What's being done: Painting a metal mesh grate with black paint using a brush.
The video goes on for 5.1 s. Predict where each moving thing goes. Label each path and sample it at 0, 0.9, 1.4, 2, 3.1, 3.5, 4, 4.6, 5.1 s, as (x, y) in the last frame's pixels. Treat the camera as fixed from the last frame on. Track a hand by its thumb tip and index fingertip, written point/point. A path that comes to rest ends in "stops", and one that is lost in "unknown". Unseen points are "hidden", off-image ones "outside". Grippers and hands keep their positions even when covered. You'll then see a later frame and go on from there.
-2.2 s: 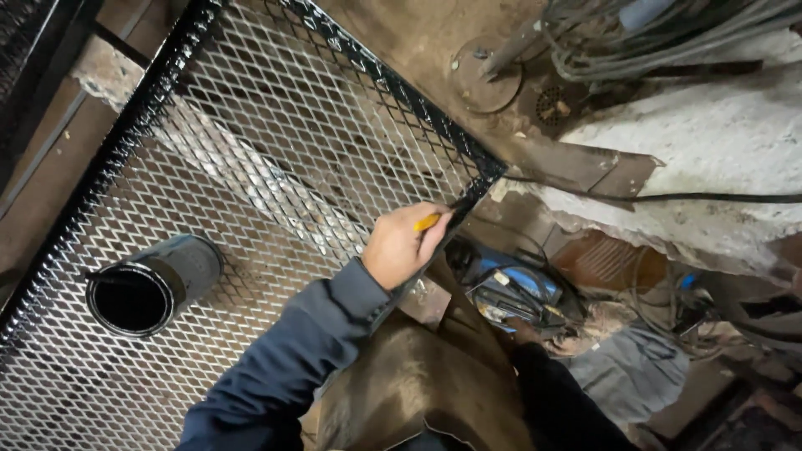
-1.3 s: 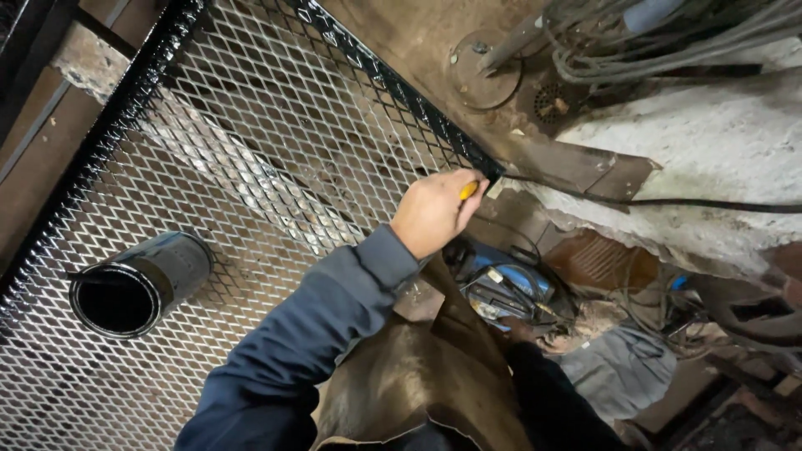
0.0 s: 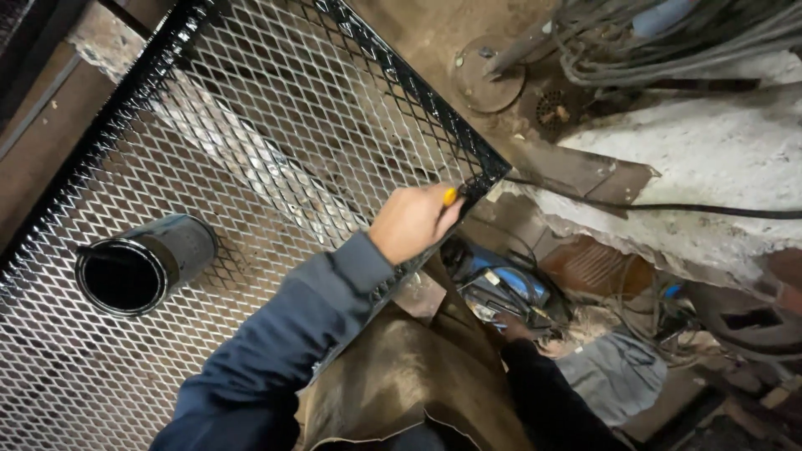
yellow-handled paintbrush: (456, 194) (486, 180) (483, 188) (470, 187) (442, 189) (420, 196) (402, 205) (383, 231) (410, 233)
left hand: (462, 204)/(446, 205) (496, 183)/(484, 180) (489, 191)/(482, 186) (467, 199)/(472, 190) (450, 197)/(455, 187) (413, 199)/(424, 188) (391, 204)/(408, 205) (382, 229)/(390, 233) (411, 240)/(424, 238)
right hand: (499, 312)/(493, 313) (495, 319)/(495, 314) (486, 318)/(498, 311) (483, 322)/(492, 313) (489, 323)/(501, 313) (495, 326)/(507, 327) (491, 321)/(504, 305) stops

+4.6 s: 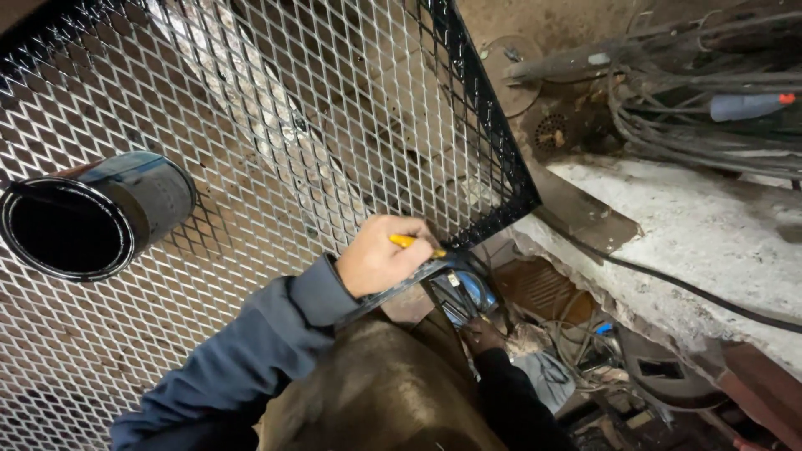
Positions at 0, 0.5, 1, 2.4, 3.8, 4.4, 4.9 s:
yellow-handled paintbrush: (429, 249) (460, 260) (513, 183) (479, 249) (53, 153) (89, 150) (89, 154)
left hand: (432, 248)/(434, 252) (464, 270)/(470, 267) (529, 183)/(515, 180) (479, 265)/(481, 252) (69, 154)/(56, 148) (103, 152)/(89, 140) (107, 157)/(91, 145)
right hand: (465, 330)/(469, 320) (462, 326)/(472, 317) (447, 336)/(458, 329) (448, 323)/(457, 316) (474, 305)/(485, 293) stops

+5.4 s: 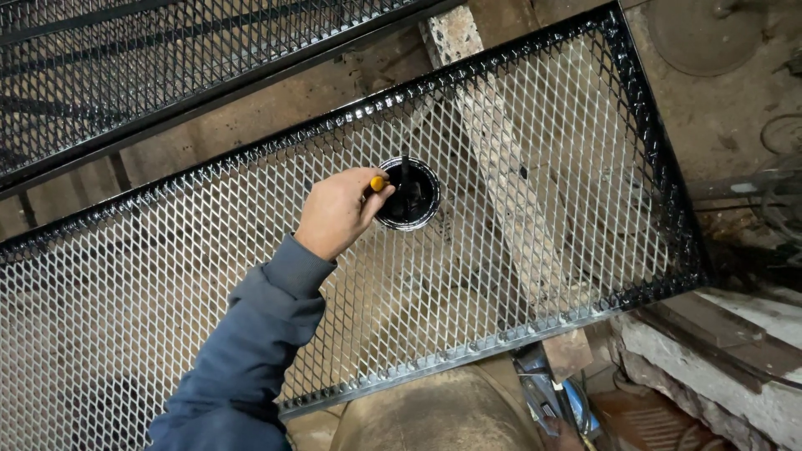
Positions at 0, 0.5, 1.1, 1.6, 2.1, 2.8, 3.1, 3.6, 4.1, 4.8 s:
yellow-handled paintbrush: (380, 187) (327, 173) (571, 293) (612, 288) (637, 299) (629, 298) (614, 296) (619, 291) (605, 302) (630, 289)
left hand: (389, 191)/(382, 180) (322, 158)/(311, 178) (559, 290)/(561, 282) (607, 285)/(608, 281) (643, 305)/(642, 298) (635, 305)/(633, 296) (618, 301)/(615, 295) (630, 301)/(620, 294) (609, 310)/(603, 303) (643, 298)/(638, 292)
right hand: (539, 423)/(549, 413) (514, 403)/(528, 397) (504, 413)/(509, 414) (492, 419)/(497, 419) (483, 420)/(489, 417) (486, 421)/(494, 416) (494, 419)/(499, 413) (483, 420)/(489, 414) (490, 429)/(497, 420) (494, 430)/(502, 418)

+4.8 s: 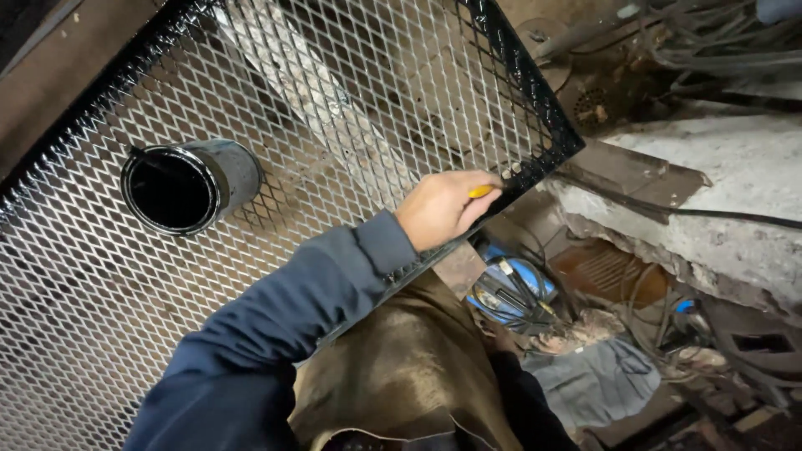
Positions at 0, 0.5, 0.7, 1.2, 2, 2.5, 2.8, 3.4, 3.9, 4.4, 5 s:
yellow-handled paintbrush: (486, 190) (471, 220) (440, 205) (426, 237) (471, 236) (487, 214) (497, 199) (456, 235) (459, 244) (473, 217) (448, 245)
left hand: (498, 198)/(498, 189) (476, 229)/(483, 218) (441, 198)/(444, 206) (422, 236)/(433, 238) (476, 245)/(472, 237) (496, 220)/(495, 210) (500, 211)/(490, 205) (466, 246)/(461, 239) (465, 246)/(470, 234) (470, 226)/(479, 209) (443, 258)/(452, 242)
right hand: (478, 332)/(482, 319) (478, 329)/(488, 322) (479, 331)/(488, 323) (483, 330)/(486, 320) (475, 336)/(481, 324) (479, 336)/(484, 325) (478, 332)/(485, 326) (481, 327)/(489, 319) (489, 330)/(496, 321) (494, 333)/(506, 326) (496, 326)/(507, 320)

